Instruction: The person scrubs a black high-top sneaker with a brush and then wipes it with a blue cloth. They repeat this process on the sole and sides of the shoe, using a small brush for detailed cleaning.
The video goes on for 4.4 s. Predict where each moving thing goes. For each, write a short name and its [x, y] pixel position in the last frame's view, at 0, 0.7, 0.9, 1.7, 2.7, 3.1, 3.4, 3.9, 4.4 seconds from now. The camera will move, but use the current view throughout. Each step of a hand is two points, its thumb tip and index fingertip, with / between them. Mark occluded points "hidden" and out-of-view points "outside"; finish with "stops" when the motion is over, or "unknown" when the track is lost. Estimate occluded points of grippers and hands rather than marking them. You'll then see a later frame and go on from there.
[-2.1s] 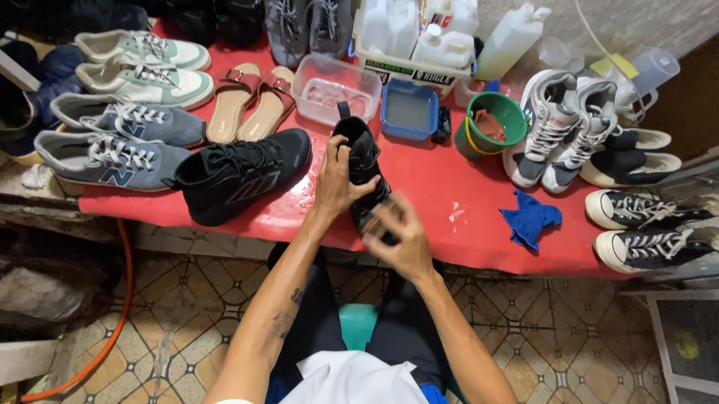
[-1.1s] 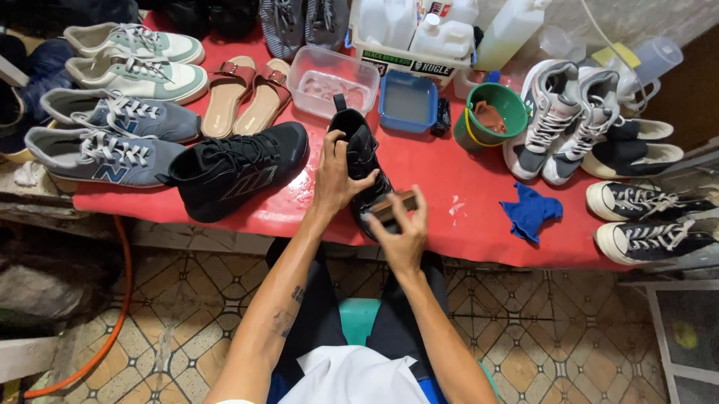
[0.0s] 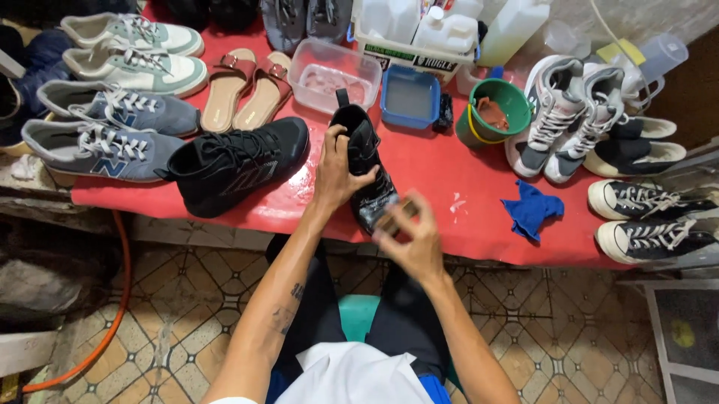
wooden shoe brush: [398, 218] [423, 221] [403, 234] [413, 236] [390, 220] [412, 200] [418, 197] [407, 204] [394, 209]
right hand: [376, 234]/[387, 206] [397, 231]/[419, 210] [382, 247]/[396, 223] [393, 244]/[408, 222] [370, 242]/[381, 212] [390, 211]/[409, 188] [396, 206]/[417, 186] [384, 219]/[398, 193] [374, 231]/[386, 199]

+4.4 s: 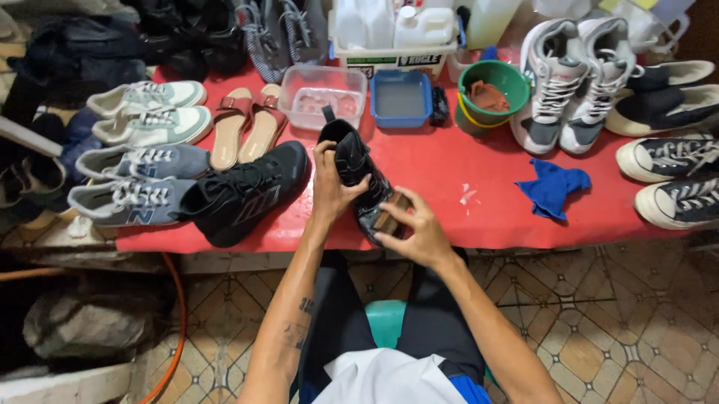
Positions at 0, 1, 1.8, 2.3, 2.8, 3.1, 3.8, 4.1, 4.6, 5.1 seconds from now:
wooden shoe brush: [391, 213] [412, 221] [432, 221] [417, 217] [398, 210] [402, 205] [388, 220] [403, 216] [390, 216] [404, 204]
right hand: [375, 238]/[381, 205] [393, 237]/[403, 210] [411, 235]/[432, 211] [393, 231]/[414, 205] [378, 226]/[401, 198] [379, 222]/[402, 197] [371, 244]/[380, 214] [391, 235]/[397, 206] [378, 239]/[384, 207] [384, 219]/[403, 196]

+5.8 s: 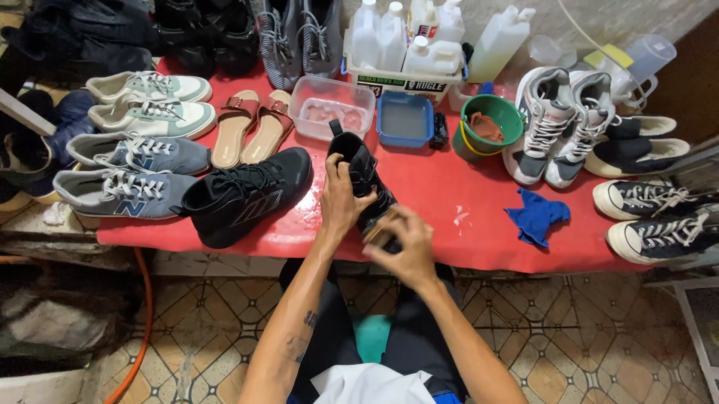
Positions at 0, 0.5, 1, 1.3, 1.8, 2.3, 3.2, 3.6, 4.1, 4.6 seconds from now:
wooden shoe brush: [383, 230] [375, 241] [377, 248] [386, 242] [386, 253] [389, 254] [410, 224] [394, 238] [408, 221] [412, 212]
right hand: [365, 250]/[379, 224] [358, 268]/[369, 237] [364, 276]/[368, 243] [374, 267]/[380, 238] [376, 279]/[379, 245] [378, 281]/[383, 247] [390, 241]/[403, 219] [378, 258]/[388, 233] [390, 236]/[402, 216] [395, 230]/[409, 206]

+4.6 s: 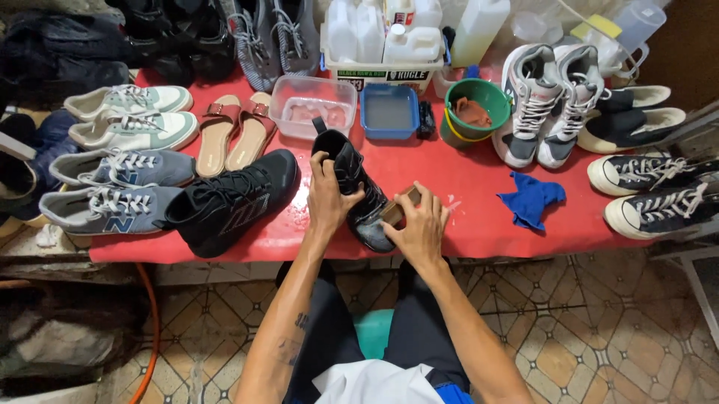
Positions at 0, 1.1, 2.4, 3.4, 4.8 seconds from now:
wooden shoe brush: [400, 206] [401, 206] [377, 219] [375, 251] [385, 234]
right hand: [384, 225]/[397, 201] [381, 223]/[396, 200] [358, 234]/[373, 211] [369, 276]/[368, 242] [374, 259]/[377, 233]

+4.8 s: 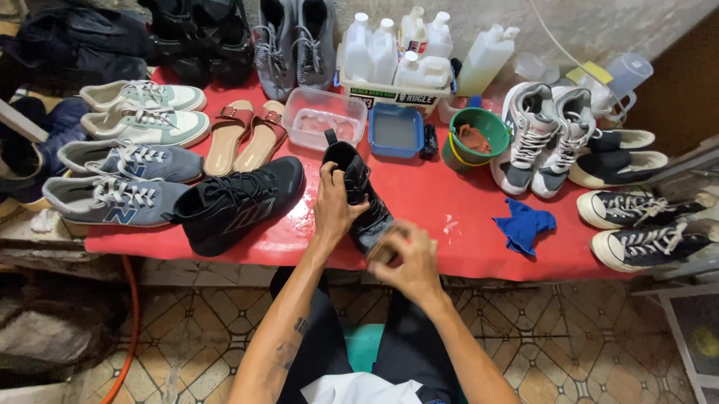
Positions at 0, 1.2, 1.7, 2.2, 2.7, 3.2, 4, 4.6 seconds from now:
wooden shoe brush: [388, 246] [403, 222] [400, 221] [394, 227] [379, 237] [377, 240] [384, 239] [441, 197]
right hand: [375, 269]/[380, 244] [385, 240]/[397, 215] [381, 232]/[396, 212] [374, 239]/[388, 221] [362, 252]/[370, 232] [364, 261]/[369, 231] [369, 252]/[373, 230] [425, 205]/[448, 192]

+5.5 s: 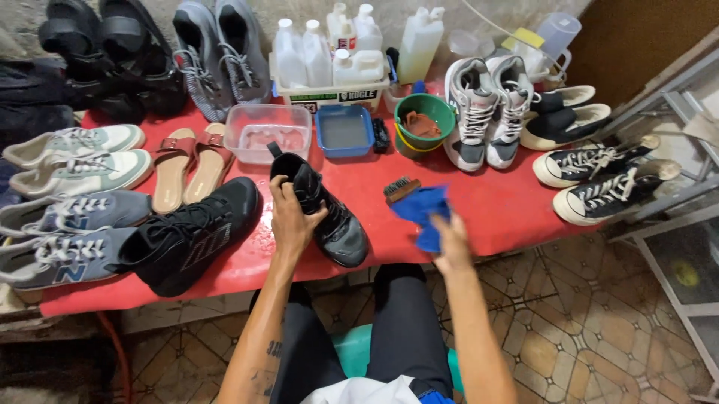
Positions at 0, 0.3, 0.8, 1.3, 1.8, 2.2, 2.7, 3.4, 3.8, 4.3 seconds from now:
blue cloth: [425, 213] [342, 208] [342, 240] [345, 251] [348, 214] [350, 263] [331, 261] [331, 264] [321, 243] [327, 263]
right hand: [427, 209]/[433, 198] [345, 222]/[339, 201] [352, 265]/[343, 240] [363, 263]/[346, 252] [351, 234]/[350, 211] [367, 276]/[348, 259] [352, 278]/[328, 274] [341, 275]/[325, 265] [333, 259]/[313, 245] [340, 272]/[322, 262]

